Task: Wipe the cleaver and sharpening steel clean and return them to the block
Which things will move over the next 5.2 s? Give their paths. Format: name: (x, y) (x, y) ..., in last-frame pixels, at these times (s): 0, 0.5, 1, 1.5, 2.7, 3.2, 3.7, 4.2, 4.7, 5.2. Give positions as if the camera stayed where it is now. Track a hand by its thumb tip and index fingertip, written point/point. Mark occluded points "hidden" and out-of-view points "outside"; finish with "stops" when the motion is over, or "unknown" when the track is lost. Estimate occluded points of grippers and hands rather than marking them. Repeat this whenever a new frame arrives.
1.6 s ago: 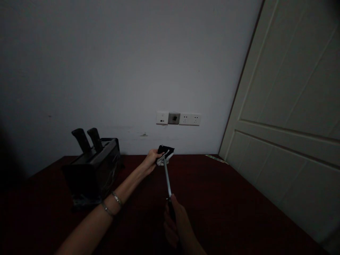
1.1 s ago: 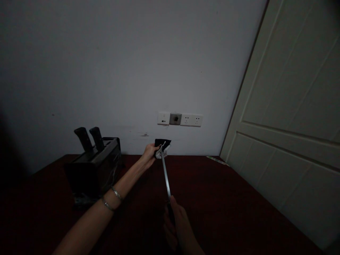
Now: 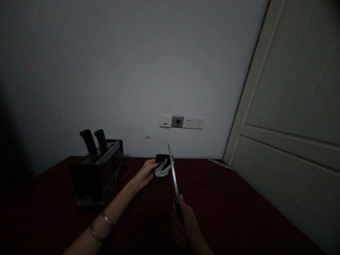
sharpening steel with black handle: (175, 184) (174, 182) (172, 180) (170, 179) (163, 195) (166, 194) (173, 189) stops
black and white cloth: (164, 165) (179, 190) (178, 192) (176, 194) (159, 163) (150, 149) (148, 166) (149, 169) (149, 169) (157, 176)
left hand: (163, 164)/(165, 163) (177, 197)/(181, 187) (176, 201)/(181, 194) (173, 199)/(177, 196) (160, 163)/(160, 163) (152, 149)/(152, 149) (148, 163)/(152, 161) (148, 166)/(152, 163) (148, 168)/(149, 165) (155, 173)/(159, 170)
right hand: (180, 196)/(173, 212) (180, 195)/(174, 216) (178, 198)/(169, 220) (177, 198)/(167, 219) (170, 205)/(161, 223) (167, 221)/(166, 216) (176, 200)/(170, 214) (180, 194)/(169, 209) (176, 198)/(175, 212) (175, 199)/(177, 209)

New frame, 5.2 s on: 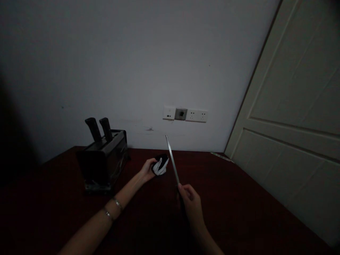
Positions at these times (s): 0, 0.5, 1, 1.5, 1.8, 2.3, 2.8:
sharpening steel with black handle: (176, 175) (177, 170) (175, 170) (178, 169) (179, 169) (179, 168) (176, 180)
black and white cloth: (160, 165) (180, 175) (179, 179) (181, 179) (182, 180) (181, 178) (174, 168)
left hand: (158, 162)/(162, 160) (177, 179)/(180, 173) (179, 185)/(182, 175) (184, 182)/(184, 175) (186, 181)/(186, 176) (184, 178)/(183, 175) (177, 166)/(177, 164)

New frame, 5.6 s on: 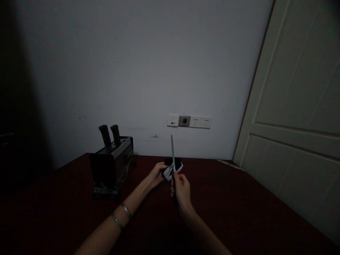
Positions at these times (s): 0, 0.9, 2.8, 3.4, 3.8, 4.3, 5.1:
sharpening steel with black handle: (174, 164) (173, 163) (167, 167) (170, 140) (176, 140) (172, 142) (173, 142)
black and white cloth: (172, 168) (174, 174) hidden (157, 154) (158, 158) (162, 151) (170, 157)
left hand: (169, 168)/(172, 165) (175, 173)/(175, 175) unknown
right hand: (175, 171)/(175, 180) (174, 177)/(174, 185) (169, 177)/(168, 183) (169, 161)/(171, 159) (172, 159)/(174, 156) stops

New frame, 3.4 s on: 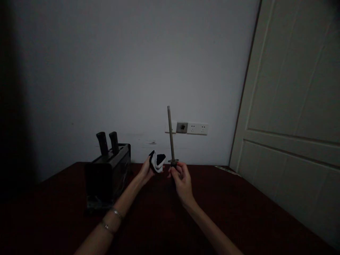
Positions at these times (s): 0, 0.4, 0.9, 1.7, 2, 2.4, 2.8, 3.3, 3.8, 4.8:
sharpening steel with black handle: (172, 147) (177, 147) (173, 149) (174, 149) (173, 148) (173, 148) (174, 150) (174, 149) (179, 152) (179, 151)
black and white cloth: (157, 161) (158, 166) (163, 159) (172, 165) (172, 164) (169, 162) (163, 156) (170, 163) (176, 166) (170, 163)
left hand: (153, 154)/(161, 157) (157, 163)/(158, 163) (164, 160)/(164, 157) (171, 167)/(177, 162) (169, 167)/(177, 161) (167, 163)/(173, 161) (163, 157)/(167, 154) (171, 166)/(177, 161) (177, 170)/(182, 165) (170, 163)/(174, 159)
right hand: (172, 169)/(174, 167) (174, 168)/(175, 164) (174, 168)/(174, 167) (174, 168)/(175, 166) (175, 167)/(175, 165) (175, 167)/(174, 166) (177, 167)/(175, 168) (177, 167)/(175, 168) (179, 169)/(178, 171) (182, 165)/(178, 169)

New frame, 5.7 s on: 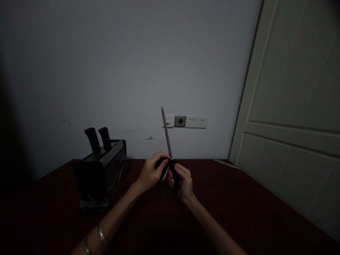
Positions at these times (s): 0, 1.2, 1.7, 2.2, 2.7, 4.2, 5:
black and white cloth: (164, 167) (159, 163) (155, 157) (156, 155) (164, 161) (169, 169) (157, 158)
left hand: (168, 160)/(171, 162) (163, 155)/(166, 155) (153, 146)/(153, 145) (159, 153)/(157, 147) (166, 161)/(171, 158) (168, 170)/(178, 163) (160, 157)/(166, 153)

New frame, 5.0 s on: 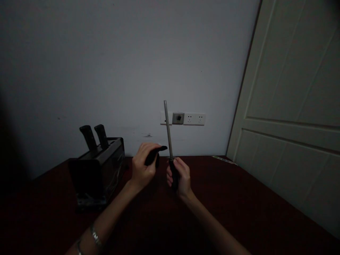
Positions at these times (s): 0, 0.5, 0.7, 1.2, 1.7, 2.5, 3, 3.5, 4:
black and white cloth: (155, 155) (163, 164) (161, 162) (156, 157) (160, 160) (149, 152) (159, 158) (160, 161) (154, 156)
left hand: (158, 155)/(164, 150) (166, 163)/(172, 159) (165, 160)/(169, 158) (159, 153)/(161, 150) (164, 158)/(169, 155) (153, 148)/(154, 145) (162, 157)/(168, 152) (165, 160)/(170, 158) (158, 153)/(162, 150)

